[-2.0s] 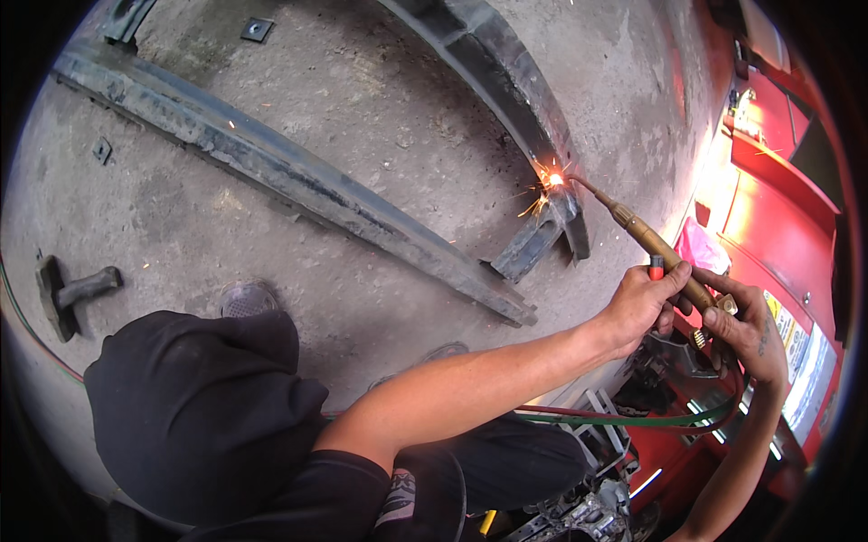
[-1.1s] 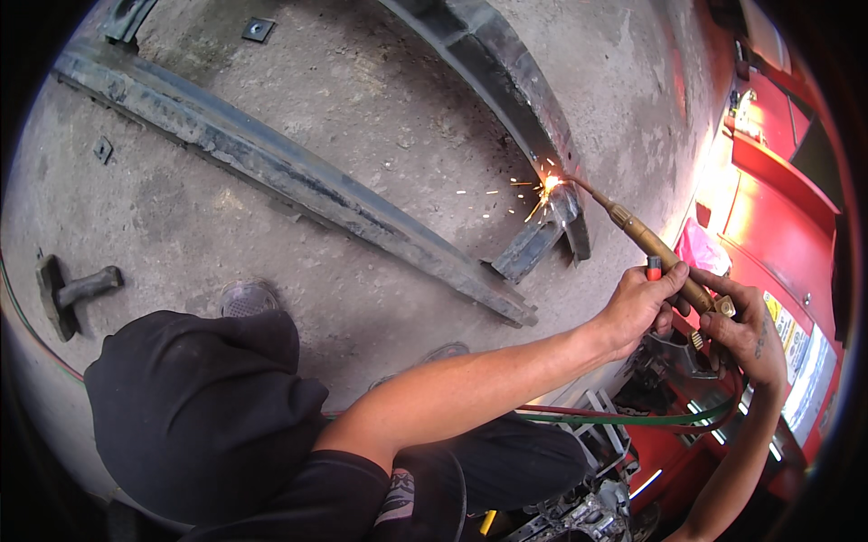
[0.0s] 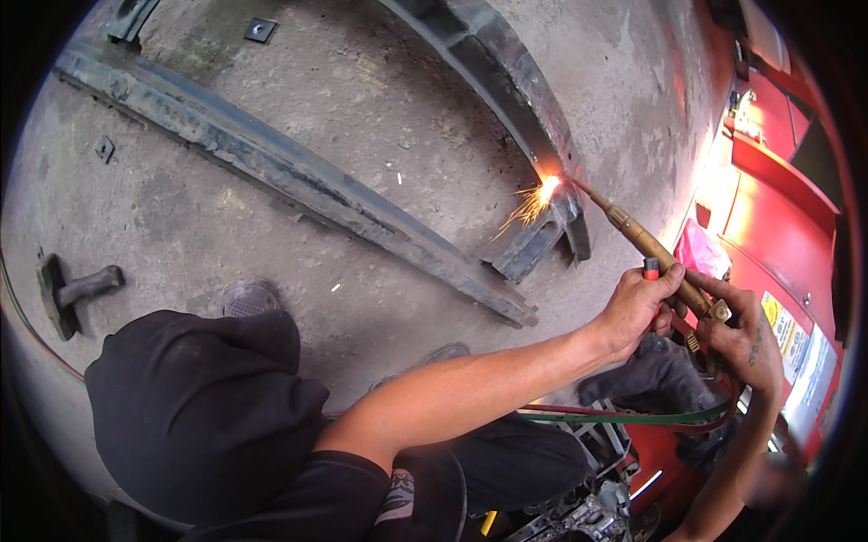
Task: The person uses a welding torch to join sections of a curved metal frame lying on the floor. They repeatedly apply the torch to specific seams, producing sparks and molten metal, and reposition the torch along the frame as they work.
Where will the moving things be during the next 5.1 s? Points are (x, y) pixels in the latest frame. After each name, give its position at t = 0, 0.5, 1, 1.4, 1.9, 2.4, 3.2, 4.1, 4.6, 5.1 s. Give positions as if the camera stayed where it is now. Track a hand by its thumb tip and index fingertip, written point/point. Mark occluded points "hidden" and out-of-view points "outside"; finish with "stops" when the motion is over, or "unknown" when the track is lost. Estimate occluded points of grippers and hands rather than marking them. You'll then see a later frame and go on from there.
brass welding torch: (643, 241) (642, 243) (641, 244) (639, 246) (631, 249) (630, 254) (627, 267) (654, 255) (686, 123) (741, 231)
small red-orange lighter: (651, 271) (650, 273) (649, 276) (646, 277) (637, 284) (634, 290) (628, 301) (626, 292) hidden hidden
left hand: (677, 264)/(688, 292) (678, 264)/(689, 293) (676, 267)/(690, 292) (672, 267)/(687, 291) (663, 273)/(672, 297) (658, 281)/(668, 303) (654, 297)/(653, 321) (652, 304)/(627, 298) (681, 380)/(682, 363) (419, 224)/(404, 206)
right hand: (699, 327)/(690, 278) (691, 333)/(688, 280) (687, 332)/(685, 282) (685, 333)/(681, 283) (679, 345)/(674, 291) (665, 354)/(670, 293) (652, 362)/(662, 309) (652, 347)/(645, 296) (674, 310)/(663, 276) (726, 346)/(707, 260)

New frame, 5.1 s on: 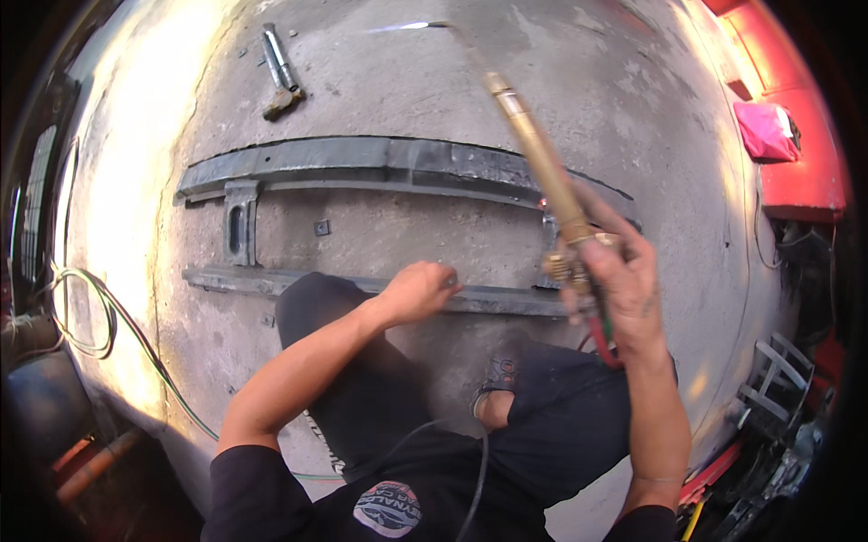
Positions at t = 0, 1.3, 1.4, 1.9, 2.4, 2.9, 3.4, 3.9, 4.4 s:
brass welding torch: (540, 160) (336, 174) (315, 176) (301, 251) (312, 251) (306, 250) (556, 250) (590, 257) (527, 245)
small red-orange lighter: hidden (323, 199) (299, 197) (288, 261) (300, 263) (327, 275) (364, 290) (383, 309) (352, 287)
left hand: (450, 285)/(443, 279) (339, 173)/(362, 202) (317, 173)/(341, 196) (306, 251)/(318, 268) (314, 255)/(324, 267) (311, 256)/(321, 268) (390, 292)/(398, 297) (401, 312)/(401, 320) (371, 292)/(372, 295)
right hand: (579, 240)/(565, 190) (381, 219)/(368, 196) (351, 221)/(344, 197) (331, 309)/(327, 278) (340, 300)/(331, 273) (327, 301)/(325, 269) (602, 326)/(598, 278) (621, 324)/(623, 282) (581, 318)/(579, 269)

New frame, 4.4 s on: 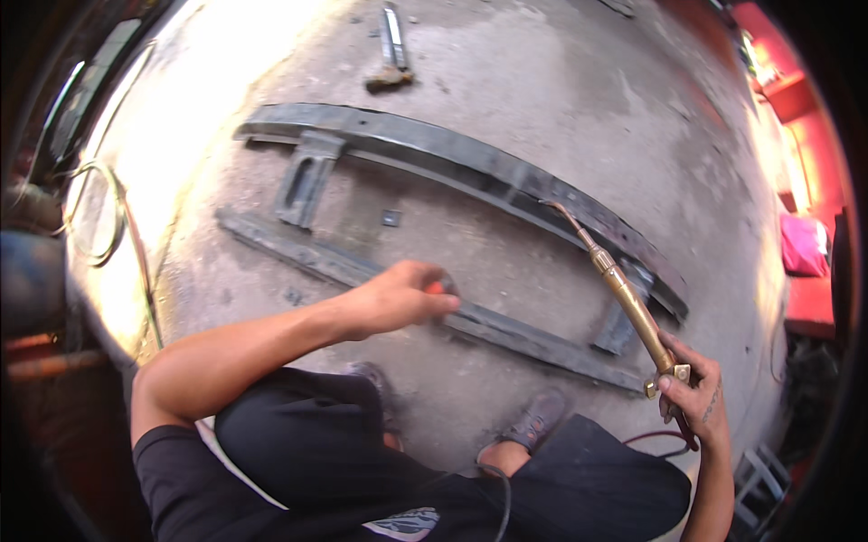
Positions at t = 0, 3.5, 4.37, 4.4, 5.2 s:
brass welding torch: (629, 304) (383, 240) (386, 235) stops
small red-orange lighter: (435, 290) (359, 250) hidden hidden (361, 263)
left hand: (461, 302)/(452, 307) (378, 243)/(385, 261) (387, 245)/(382, 259) (385, 246)/(382, 259) (393, 245)/(389, 263)
right hand: (665, 387)/(667, 340) (400, 307)/(402, 271) stops

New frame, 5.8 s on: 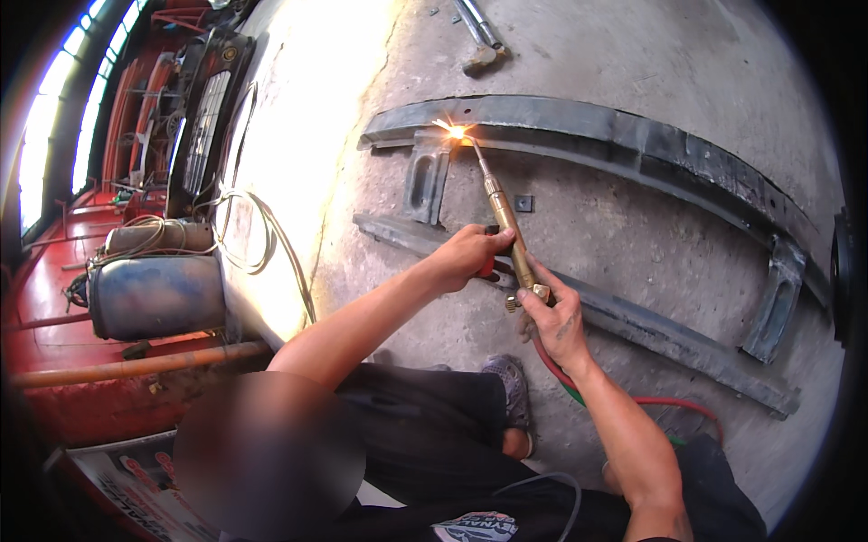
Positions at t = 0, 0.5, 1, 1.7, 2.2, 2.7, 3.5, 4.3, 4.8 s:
small red-orange lighter: (488, 255) (492, 232) (496, 229) (493, 246) (491, 246) (489, 244) (492, 231) (492, 243) (493, 243)

